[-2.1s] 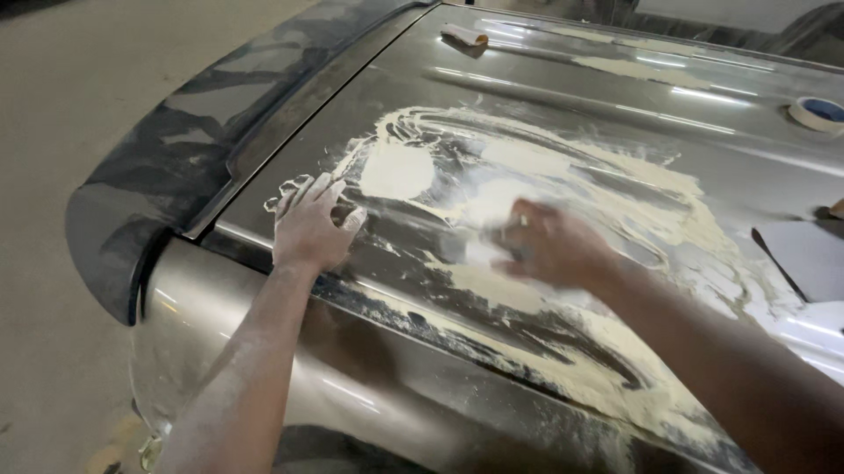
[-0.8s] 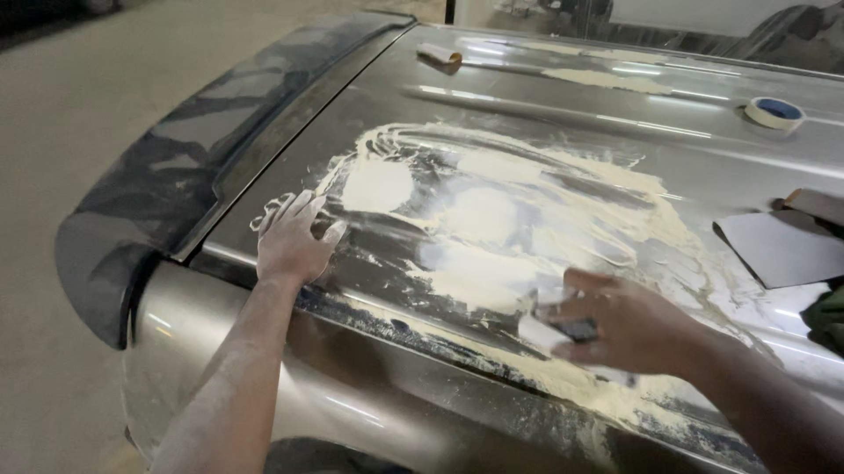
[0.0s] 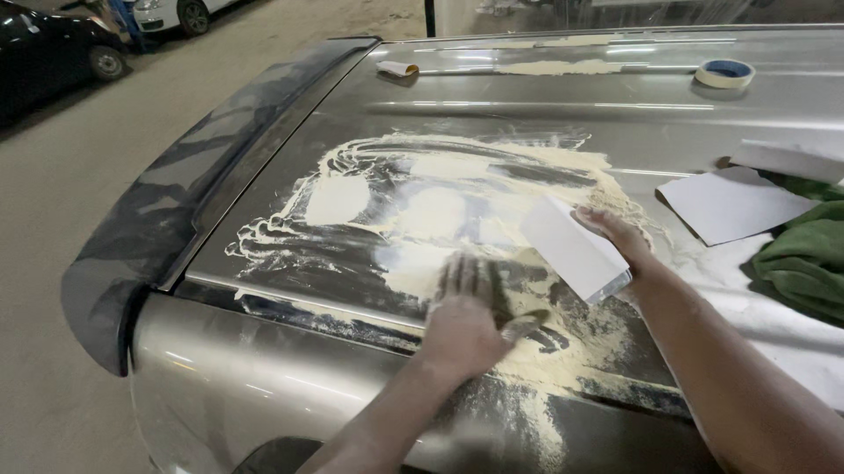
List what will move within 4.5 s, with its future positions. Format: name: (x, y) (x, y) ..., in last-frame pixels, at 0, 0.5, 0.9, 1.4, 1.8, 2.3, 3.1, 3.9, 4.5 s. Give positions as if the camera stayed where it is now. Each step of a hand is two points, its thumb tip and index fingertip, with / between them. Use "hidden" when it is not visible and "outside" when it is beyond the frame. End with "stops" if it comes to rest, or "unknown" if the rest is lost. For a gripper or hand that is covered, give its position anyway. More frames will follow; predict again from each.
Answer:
sanding block wrapped in white sandpaper: (576, 250) (573, 245) (568, 245) (566, 247) (560, 248) (549, 260) (530, 276) (497, 332) (412, 271)
left hand: (533, 320)/(478, 258) (473, 299)/(439, 245) (528, 336)/(479, 263) (474, 325)/(455, 256) (436, 309)/(406, 256) (538, 321)/(519, 266) (540, 306)/(516, 274) (502, 316)/(487, 303) (428, 294)/(400, 251)
right hand: (583, 208)/(572, 225) (580, 201)/(562, 212) (574, 204)/(566, 212) (573, 204)/(559, 202) (563, 209)/(550, 202) (539, 239)/(520, 210) (571, 279)/(533, 251) (558, 325)/(519, 307) (540, 233)/(531, 224)

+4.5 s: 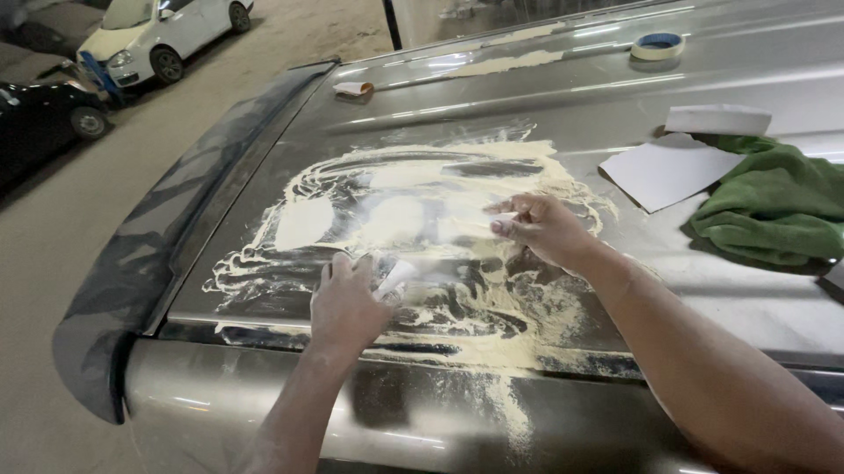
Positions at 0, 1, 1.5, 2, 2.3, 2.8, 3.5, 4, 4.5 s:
sanding block wrapped in white sandpaper: (381, 280) (400, 273) (413, 261) (423, 249) (426, 248) (339, 259) (374, 274) (415, 278) (435, 271)
left hand: (399, 300)/(368, 263) (418, 275)/(401, 255) (433, 262)/(418, 244) (442, 251)/(425, 236) (441, 253)/(427, 230) (352, 253)/(335, 244) (392, 277)/(376, 252) (428, 281)/(412, 251) (450, 282)/(438, 271)

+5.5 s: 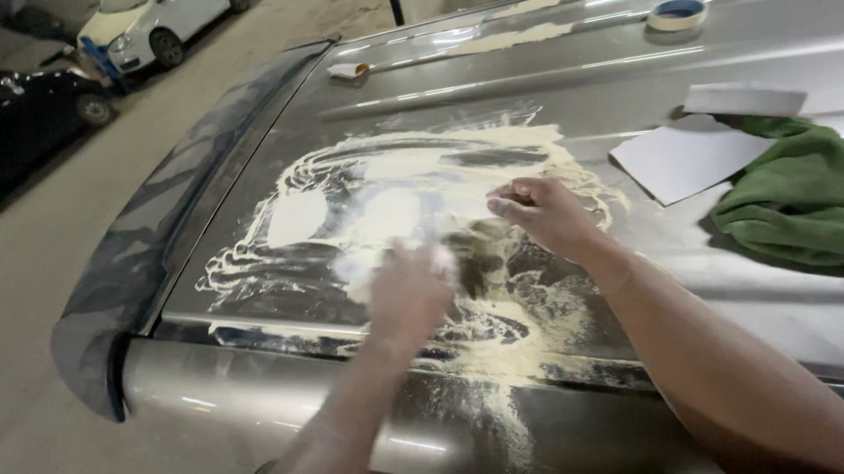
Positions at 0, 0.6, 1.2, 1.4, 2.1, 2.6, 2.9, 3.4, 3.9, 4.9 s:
sanding block wrapped in white sandpaper: (430, 266) (373, 270) (280, 246) (282, 244) (295, 257) (364, 258) (440, 277) (419, 280) (423, 274) (414, 263)
left hand: (448, 267)/(425, 252) (396, 260)/(374, 235) (234, 227)/(267, 208) (237, 227)/(270, 209) (255, 240)/(289, 222) (385, 279)/(383, 235) (434, 309)/(434, 235) (379, 304)/(390, 249) (391, 293)/(394, 247) (383, 293)/(385, 241)
right hand: (495, 206)/(492, 199) (490, 209)/(491, 201) (424, 367)/(430, 275) (405, 353)/(402, 275) (441, 342)/(458, 264) (484, 314)/(497, 272) (443, 318)/(461, 254) (449, 317)/(446, 257) (449, 299)/(451, 260) (438, 286)/(430, 244)

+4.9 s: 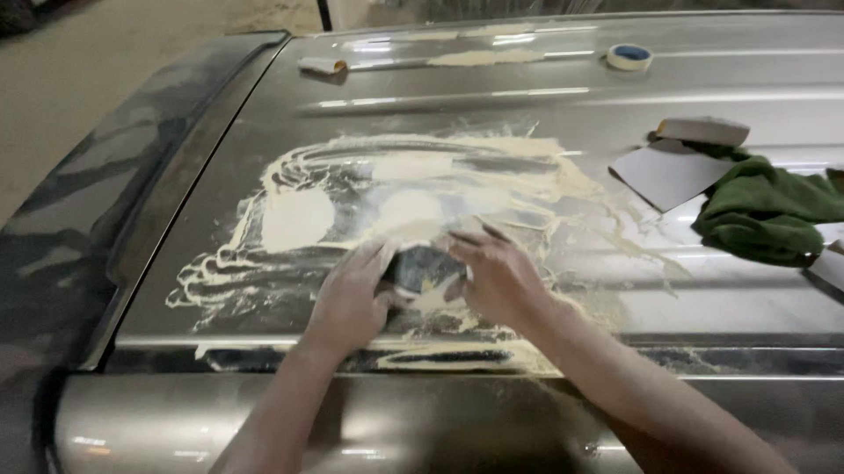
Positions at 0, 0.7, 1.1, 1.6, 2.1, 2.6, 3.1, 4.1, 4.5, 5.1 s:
sanding block wrapped in white sandpaper: (422, 269) (424, 279) (414, 273) (398, 264) (404, 278) (415, 276) (425, 264) (452, 288) (450, 285) (438, 262)
left hand: (389, 300)/(392, 246) (387, 302)/(389, 246) (381, 298)/(379, 244) (367, 292)/(368, 236) (368, 294)/(372, 245) (375, 286)/(386, 241) (390, 286)/(395, 237) (409, 301)/(419, 254) (406, 298)/(415, 248) (404, 285)/(407, 247)
right hand: (446, 291)/(437, 249) (450, 292)/(440, 250) (437, 283)/(423, 237) (420, 286)/(412, 237) (434, 302)/(424, 257) (440, 290)/(439, 247) (445, 289)/(437, 237) (470, 296)/(469, 254) (478, 295)/(468, 254) (460, 290)/(462, 234)

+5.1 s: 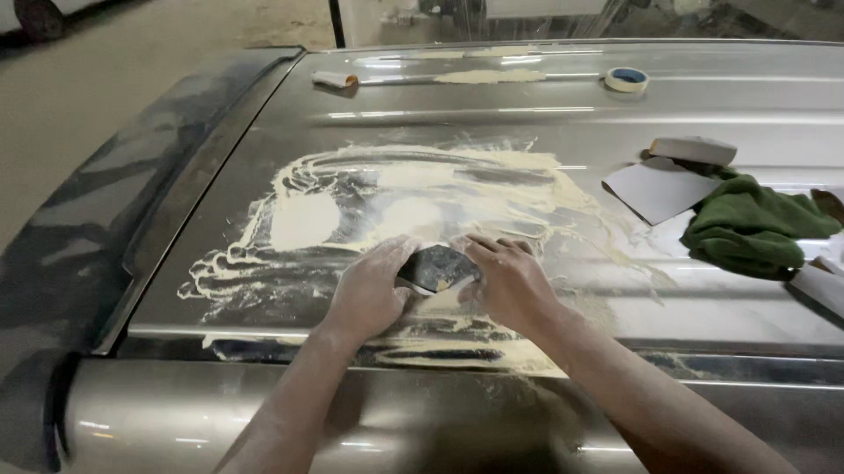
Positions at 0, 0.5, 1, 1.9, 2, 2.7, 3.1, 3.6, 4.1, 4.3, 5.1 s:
sanding block wrapped in white sandpaper: (438, 269) (445, 295) (444, 298) (430, 272) (428, 272) (426, 272) (426, 270) (425, 270) (433, 276) (435, 277) (434, 290)
left hand: (405, 290)/(409, 254) (401, 308)/(408, 258) (407, 303)/(402, 258) (399, 297)/(403, 246) (399, 300)/(401, 248) (395, 298)/(397, 247) (393, 296)/(396, 247) (390, 292)/(398, 242) (397, 292)/(402, 245) (396, 292)/(394, 248) (402, 307)/(400, 257)

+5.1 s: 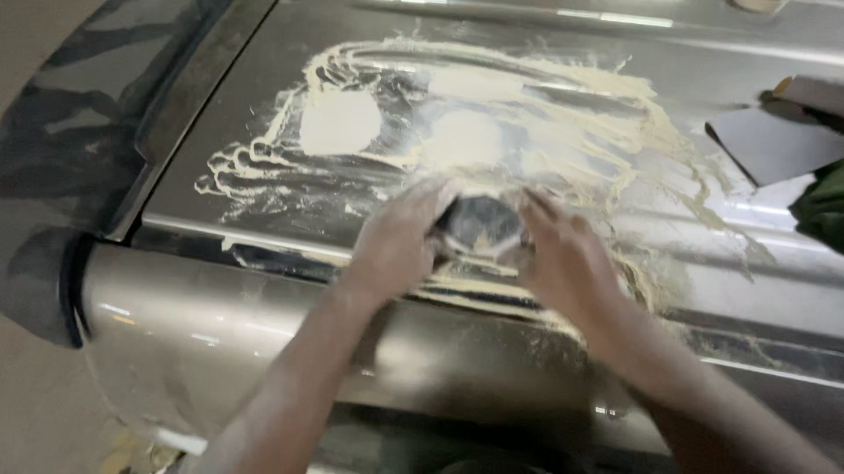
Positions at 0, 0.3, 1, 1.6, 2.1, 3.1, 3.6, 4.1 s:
sanding block wrapped in white sandpaper: (479, 224) (479, 216) (476, 195) (478, 240) (475, 218) (475, 237) (468, 230) (448, 196)
left hand: (440, 237)/(446, 180) (430, 230)/(448, 174) (432, 219)/(455, 158) (431, 252)/(453, 189) (427, 237)/(444, 178) (428, 248)/(443, 187) (423, 234)/(433, 177) (408, 219)/(422, 164)
right hand: (502, 239)/(513, 190) (507, 242)/(514, 186) (504, 236)/(511, 188) (505, 256)/(510, 195) (508, 239)/(509, 197) (512, 249)/(508, 202) (493, 249)/(504, 210) (475, 233)/(484, 188)

